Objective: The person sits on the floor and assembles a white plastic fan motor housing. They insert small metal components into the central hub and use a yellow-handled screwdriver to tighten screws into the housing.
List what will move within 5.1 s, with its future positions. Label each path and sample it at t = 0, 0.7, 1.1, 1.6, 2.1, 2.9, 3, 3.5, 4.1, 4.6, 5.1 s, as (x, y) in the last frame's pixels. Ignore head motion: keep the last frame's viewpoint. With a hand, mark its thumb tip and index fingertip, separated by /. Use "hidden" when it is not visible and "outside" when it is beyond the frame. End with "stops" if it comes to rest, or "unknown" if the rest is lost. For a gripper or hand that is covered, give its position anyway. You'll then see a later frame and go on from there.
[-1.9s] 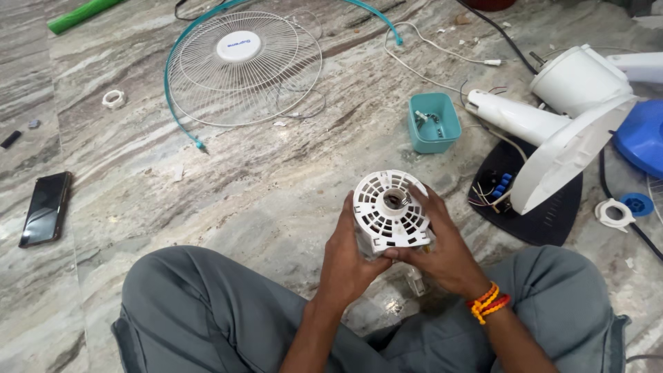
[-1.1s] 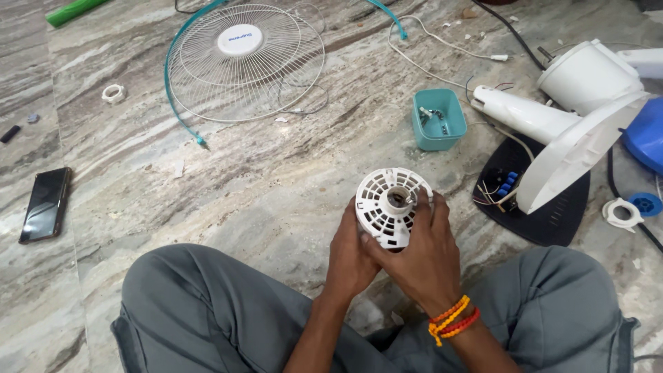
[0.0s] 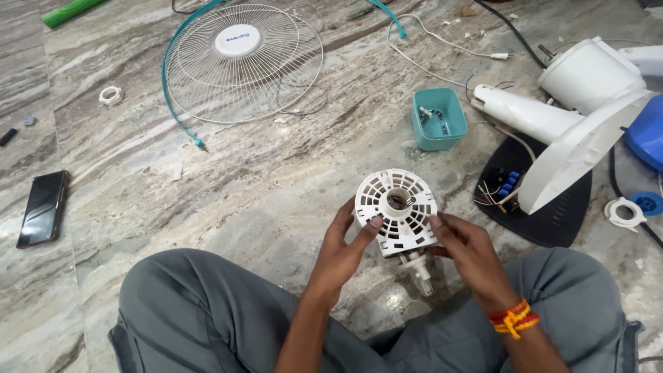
white plastic fan motor housing: (396, 209) (386, 207) (395, 208) (396, 205) (397, 202) (392, 200) (384, 208) (383, 221) (378, 215) (387, 224) (390, 232)
left hand: (380, 218)/(360, 197) (387, 223)/(362, 199) (391, 224)/(359, 194) (388, 227)/(366, 177) (393, 223)/(371, 177) (391, 233)/(374, 167) (397, 237)/(392, 186) (396, 239)/(384, 201) (353, 210)/(341, 190) (361, 208)/(352, 196) (360, 213)/(353, 202)
right hand: (438, 221)/(425, 219) (403, 255)/(416, 224) (440, 231)/(443, 219) (400, 202)/(412, 196) (400, 198)/(409, 195) (394, 199)/(400, 193) (391, 205)/(397, 196) (390, 214)/(392, 204) (391, 215)/(395, 202) (405, 236)/(404, 224) (416, 253)/(417, 238)

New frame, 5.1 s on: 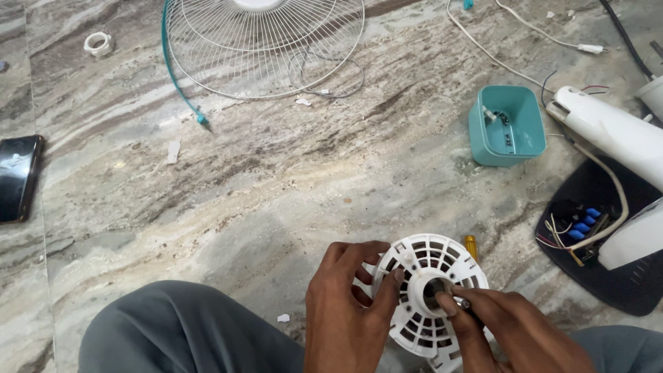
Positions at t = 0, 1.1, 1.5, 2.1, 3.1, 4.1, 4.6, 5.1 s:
white plastic fan motor housing: (430, 293) (430, 287) (430, 287) (444, 311) (421, 295) (413, 306) (405, 303) (397, 303)
teal plastic screw container: (507, 125) (507, 125) (507, 125) (507, 125) (507, 125) (516, 121) (505, 189) (527, 163)
left hand: (397, 274)/(386, 249) (432, 304)/(433, 286) (423, 298)/(430, 281) (433, 317)/(448, 298) (422, 295)/(431, 287) (421, 313)/(420, 299) (403, 298)/(411, 305) (401, 315)/(399, 318)
right hand: (457, 318)/(459, 295) (444, 302)/(447, 285) (441, 308)/(447, 286) (451, 340)/(460, 248) (421, 335)/(440, 246) (492, 163)/(507, 139) (469, 244)/(462, 234) (540, 166)/(535, 156)

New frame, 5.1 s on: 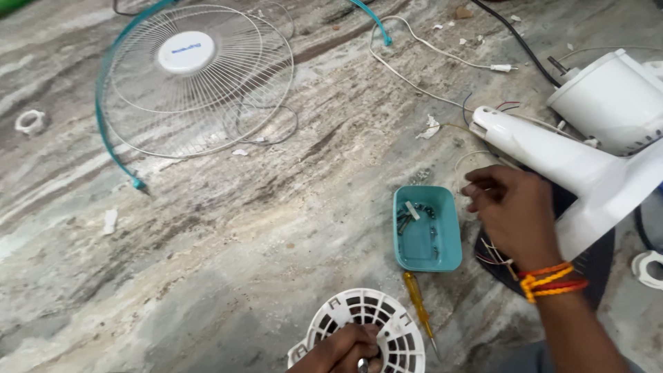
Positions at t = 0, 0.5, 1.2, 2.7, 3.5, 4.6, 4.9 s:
left hand: (368, 355)/(367, 358) (364, 357)/(366, 350) (368, 355)/(362, 352) (380, 348)/(382, 357) (373, 351)/(370, 346) (384, 358)/(378, 356) (384, 357)/(378, 358)
right hand: (473, 189)/(468, 179) (449, 207)/(447, 195) (429, 238)/(427, 237) (450, 223)/(449, 225) (418, 249)/(405, 237) (414, 346)/(406, 327) (418, 350)/(402, 329)

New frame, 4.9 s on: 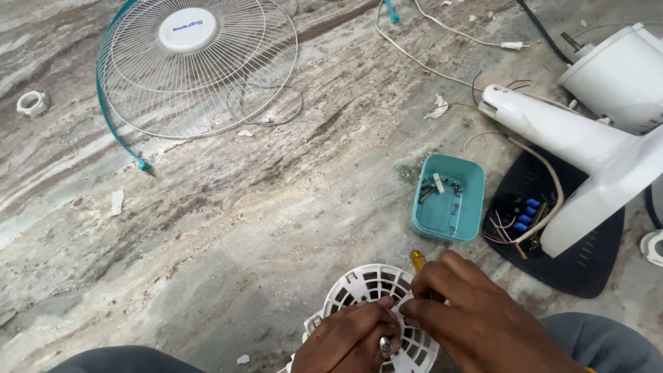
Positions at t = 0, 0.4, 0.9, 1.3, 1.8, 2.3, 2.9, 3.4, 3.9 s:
small metal screw: (402, 314) hidden hidden hidden hidden hidden (393, 303) stops
left hand: (391, 335)/(385, 335) (394, 340)/(390, 337) (396, 331)/(390, 338) (393, 336)/(383, 333) (396, 333)/(388, 333) (386, 334)/(387, 328) (388, 328)/(387, 321) (384, 328)/(388, 317) (385, 328)/(387, 324)
right hand: (425, 328)/(409, 308) (433, 329)/(415, 309) (423, 328)/(408, 315) (427, 324)/(398, 299) (428, 323)/(404, 295) (412, 319)/(389, 298) (404, 318)/(389, 297) stops

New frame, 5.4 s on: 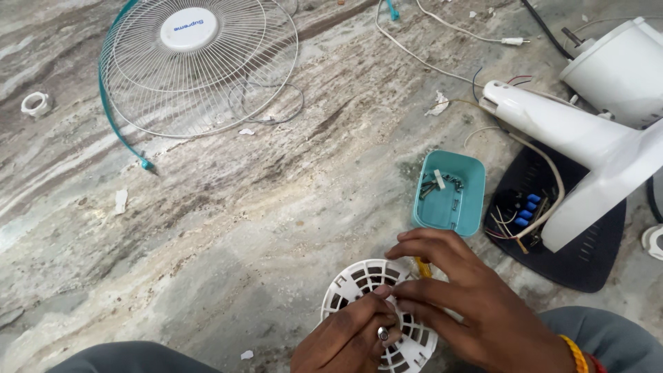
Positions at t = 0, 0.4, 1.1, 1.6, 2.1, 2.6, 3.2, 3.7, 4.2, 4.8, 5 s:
white plastic fan motor housing: (379, 316) (378, 315) (379, 323) (379, 329) (380, 331) (380, 329) (379, 332) (380, 331) (378, 332) (382, 338) (384, 340)
yellow-handled screwdriver: (425, 270) (425, 270) (519, 245) (458, 315) (455, 313) (451, 309) (446, 312) (447, 311) (422, 328) (419, 331) (417, 348)
small metal screw: (395, 299) (397, 297) (397, 297) (398, 302) (399, 302) (399, 301) (400, 301) (400, 302) (397, 309) (400, 316) (404, 321)
left hand: (389, 327)/(390, 306) (382, 317)/(384, 313) (379, 326)/(385, 316) (381, 330)/(386, 315) (385, 334)/(389, 321) (386, 332)/(390, 317) (381, 335)/(387, 316) (383, 333)/(390, 321) (376, 335)/(385, 316) (387, 338)/(392, 326) (390, 338)/(393, 328)
right hand: (405, 313)/(386, 294) (439, 250)/(432, 237) (512, 257)/(541, 206) (458, 320)/(483, 262) (452, 313)/(491, 265) (448, 310)/(484, 262) (439, 313)/(485, 273) (437, 312)/(483, 271) (432, 316)/(433, 267) (435, 310)/(438, 269) (433, 310)/(441, 282)

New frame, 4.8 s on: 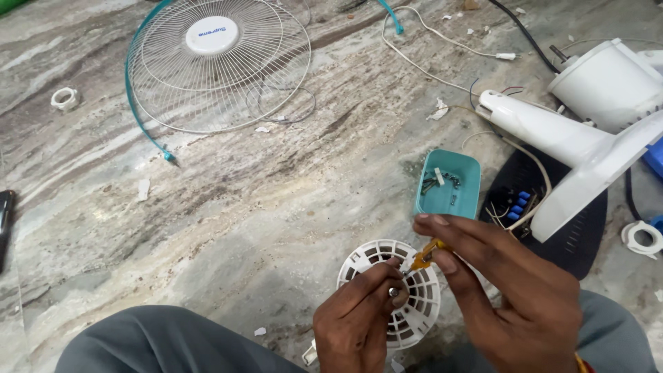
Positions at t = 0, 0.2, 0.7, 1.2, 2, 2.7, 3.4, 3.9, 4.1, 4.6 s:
yellow-handled screwdriver: (426, 256) (424, 268) (442, 278) (440, 271) (440, 273) (440, 269) (435, 272) (425, 267) (427, 266) hidden
right hand: (436, 256)/(439, 221) (434, 255)/(441, 231) (450, 294)/(447, 238) (427, 278)/(440, 248) (427, 282)/(434, 251) (450, 279)/(451, 234) (424, 276)/(435, 248) (416, 289)/(412, 240) (424, 285)/(419, 241) (409, 297)/(398, 248)

